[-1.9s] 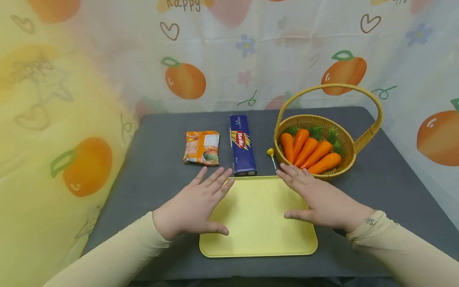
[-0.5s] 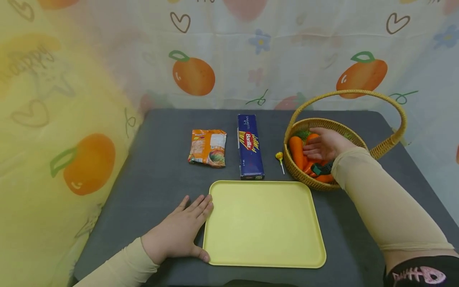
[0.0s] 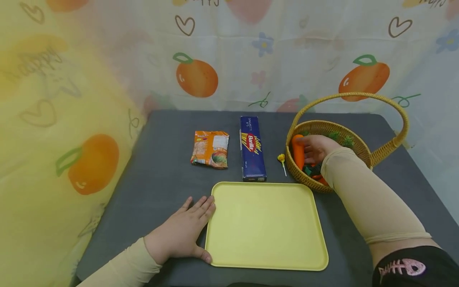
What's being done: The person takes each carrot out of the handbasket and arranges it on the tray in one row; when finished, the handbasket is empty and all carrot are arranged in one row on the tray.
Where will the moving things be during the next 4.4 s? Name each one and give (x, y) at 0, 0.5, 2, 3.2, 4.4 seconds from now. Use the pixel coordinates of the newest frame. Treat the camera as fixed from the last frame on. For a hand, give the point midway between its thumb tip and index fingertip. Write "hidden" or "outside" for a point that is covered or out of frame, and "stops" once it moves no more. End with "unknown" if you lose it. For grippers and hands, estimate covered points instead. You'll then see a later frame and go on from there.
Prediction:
orange carrot with green top: (298, 150) (308, 143) (233, 221) (220, 227) (220, 227)
right hand: (293, 141) (297, 133) (229, 202) (258, 178) (324, 136)

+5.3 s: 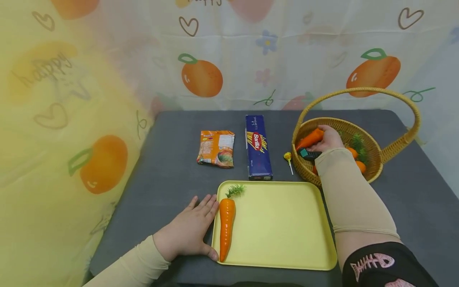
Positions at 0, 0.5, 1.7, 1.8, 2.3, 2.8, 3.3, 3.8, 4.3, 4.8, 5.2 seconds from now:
orange carrot with green top: (311, 140) (319, 135) (283, 200) (275, 208) (261, 222) (247, 230) stops
orange carrot with green top: (328, 166) (328, 166) (328, 166) (328, 166) (328, 166) (328, 166) (328, 166) (328, 166) (328, 166) (328, 166) (320, 159)
right hand: (315, 129) (311, 125) (267, 185) (260, 191) (251, 203) (250, 208) (268, 186) (323, 145) (343, 130) (338, 137) (328, 137)

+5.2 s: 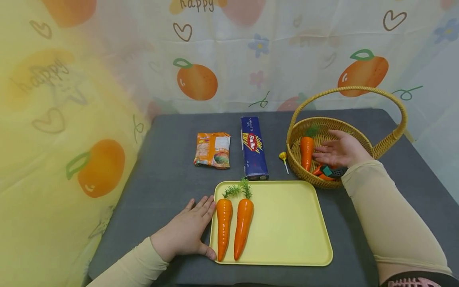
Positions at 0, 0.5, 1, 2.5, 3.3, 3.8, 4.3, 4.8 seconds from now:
orange carrot with green top: (307, 152) (300, 149) (301, 146) (298, 178) (270, 227) (255, 228) stops
right hand: (321, 136) (306, 135) (294, 135) (289, 153) (266, 197) (267, 200) (291, 171) (334, 136)

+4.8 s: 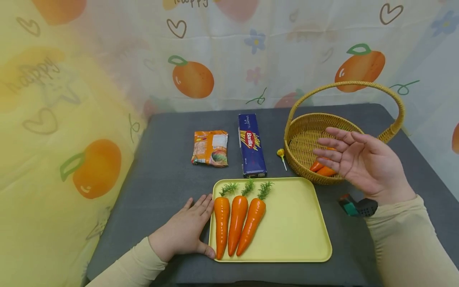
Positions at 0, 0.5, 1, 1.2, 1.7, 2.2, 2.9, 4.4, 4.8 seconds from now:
orange carrot with green top: (318, 165) (318, 165) (318, 165) (325, 156) (312, 145) (306, 137) (303, 133) (306, 183) (293, 207)
right hand: (332, 132) (352, 126) (351, 144) (344, 144) (328, 139) (318, 131) (306, 117) (296, 162) (283, 186)

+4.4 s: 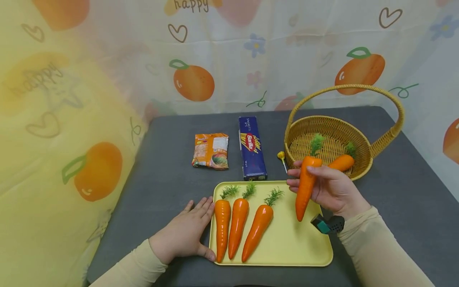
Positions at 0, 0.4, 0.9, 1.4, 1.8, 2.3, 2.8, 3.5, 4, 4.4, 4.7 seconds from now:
orange carrot with green top: (306, 186) (293, 210) (272, 219) (271, 224) stops
orange carrot with green top: (341, 164) (341, 164) (341, 164) (341, 164) (341, 164) (341, 164) (341, 164) (311, 151) (300, 145) (297, 144) (295, 141)
right hand: (296, 164) (284, 188) (277, 203) (290, 193) (351, 142) (377, 141) (364, 152) (321, 142) (313, 140) (305, 135) (298, 132)

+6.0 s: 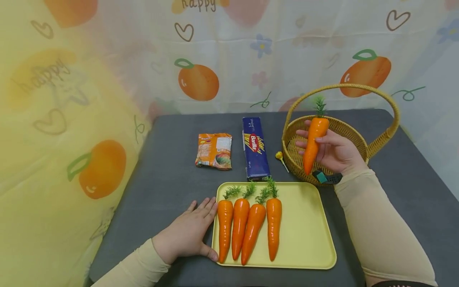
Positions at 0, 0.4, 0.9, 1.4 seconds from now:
orange carrot with green top: (314, 143) (313, 183) (302, 221) (290, 223)
right hand: (304, 131) (301, 170) (294, 203) (295, 205)

